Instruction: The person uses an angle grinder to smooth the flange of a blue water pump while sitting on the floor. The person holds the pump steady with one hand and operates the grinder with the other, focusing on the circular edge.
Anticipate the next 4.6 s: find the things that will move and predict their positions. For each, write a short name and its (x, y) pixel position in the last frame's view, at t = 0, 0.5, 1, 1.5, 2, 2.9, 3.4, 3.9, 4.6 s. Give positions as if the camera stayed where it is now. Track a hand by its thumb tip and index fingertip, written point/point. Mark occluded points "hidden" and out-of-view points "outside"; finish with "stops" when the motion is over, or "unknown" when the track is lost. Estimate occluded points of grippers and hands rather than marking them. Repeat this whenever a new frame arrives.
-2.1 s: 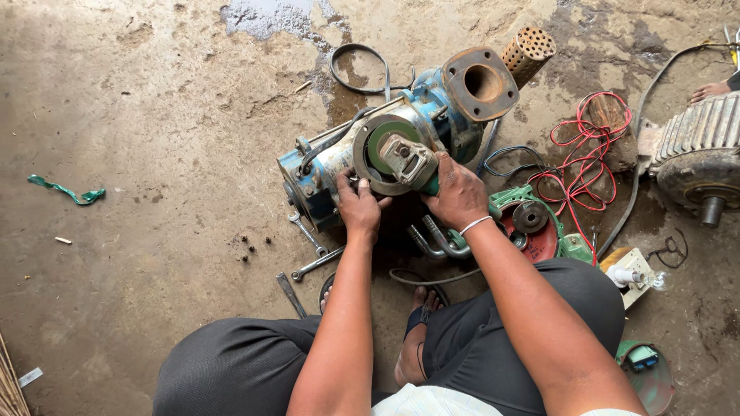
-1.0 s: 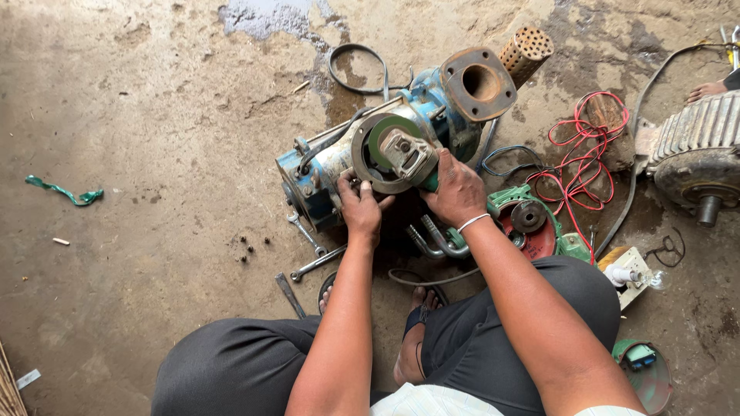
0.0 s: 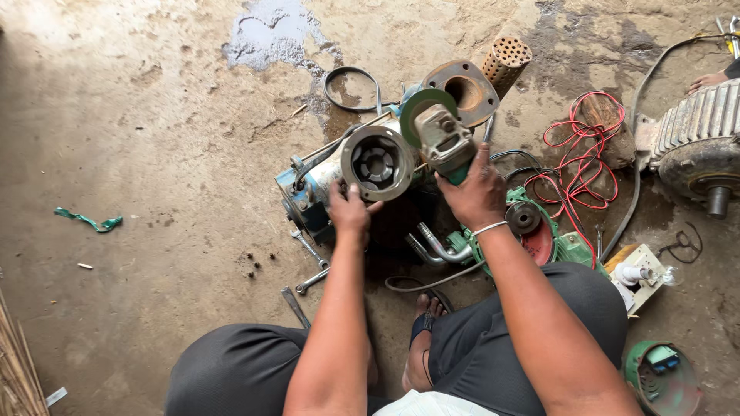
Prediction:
green angle grinder: (444, 141) (437, 153) (405, 169) stops
left hand: (354, 184)/(346, 175) (354, 188)/(328, 180) (363, 185)/(354, 173) stops
right hand: (439, 176)/(482, 140) (433, 185)/(464, 149) (416, 201)/(430, 165) stops

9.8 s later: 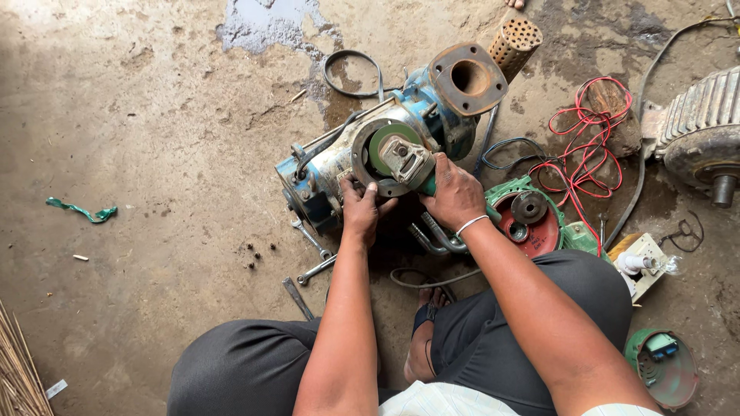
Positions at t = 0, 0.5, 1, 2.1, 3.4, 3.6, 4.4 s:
left hand: (374, 183)/(364, 173) (374, 183)/(363, 173) (374, 183)/(364, 174) (371, 181)/(360, 168) (360, 177)/(348, 160) stops

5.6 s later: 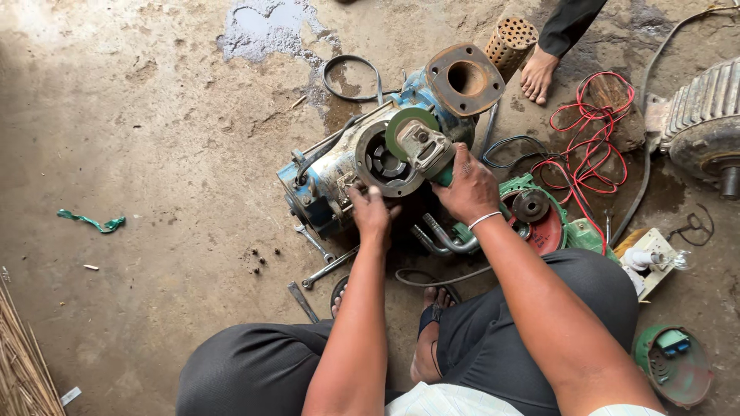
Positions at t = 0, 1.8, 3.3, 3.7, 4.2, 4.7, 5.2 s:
right hand: (434, 186)/(461, 141) (438, 192)/(455, 155) (439, 188)/(456, 144) stops

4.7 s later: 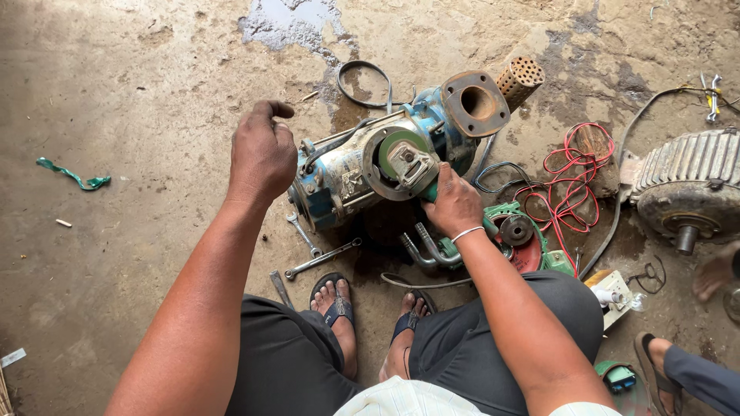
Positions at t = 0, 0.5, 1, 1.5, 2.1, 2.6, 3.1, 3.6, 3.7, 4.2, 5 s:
left hand: (277, 123)/(285, 114) (275, 123)/(283, 113) (277, 123)/(284, 109) (276, 123)/(283, 108) (275, 123)/(282, 106) (277, 123)/(282, 106) (277, 122)/(282, 105) (275, 121)/(282, 103) (275, 121)/(282, 102) (274, 119)/(280, 101) (273, 117)/(277, 98)

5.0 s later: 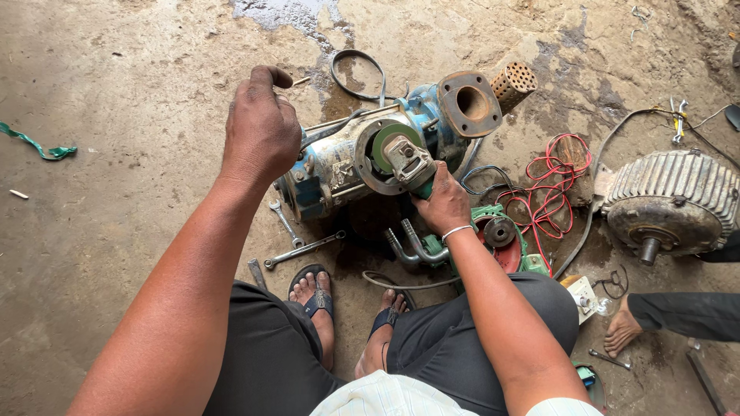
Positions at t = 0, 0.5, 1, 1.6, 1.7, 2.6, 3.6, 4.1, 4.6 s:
green angle grinder: (409, 162) (412, 160) (412, 161) (408, 163) (407, 164) (413, 165) (596, 219) (543, 181) (439, 158)
round flanged metal pump housing: (385, 156) (385, 156) (385, 156) (385, 156) (385, 156) (385, 156) (394, 176) (394, 153) (396, 154)
left hand: (278, 99)/(283, 80) (276, 99)/(280, 80) (275, 100)/(280, 80) (275, 100)/(279, 80) (274, 99)/(278, 79) (286, 98)/(292, 78) (369, 152)/(357, 153) (363, 165)/(364, 168) (371, 170)/(368, 172)
right hand: (412, 198)/(436, 165) (413, 196)/(437, 164) (414, 197)/(437, 165) (412, 195)/(435, 163) (411, 195)/(433, 164) (413, 199)/(445, 163) (591, 209)/(587, 204) (519, 189)/(552, 169) (437, 193)/(470, 160)

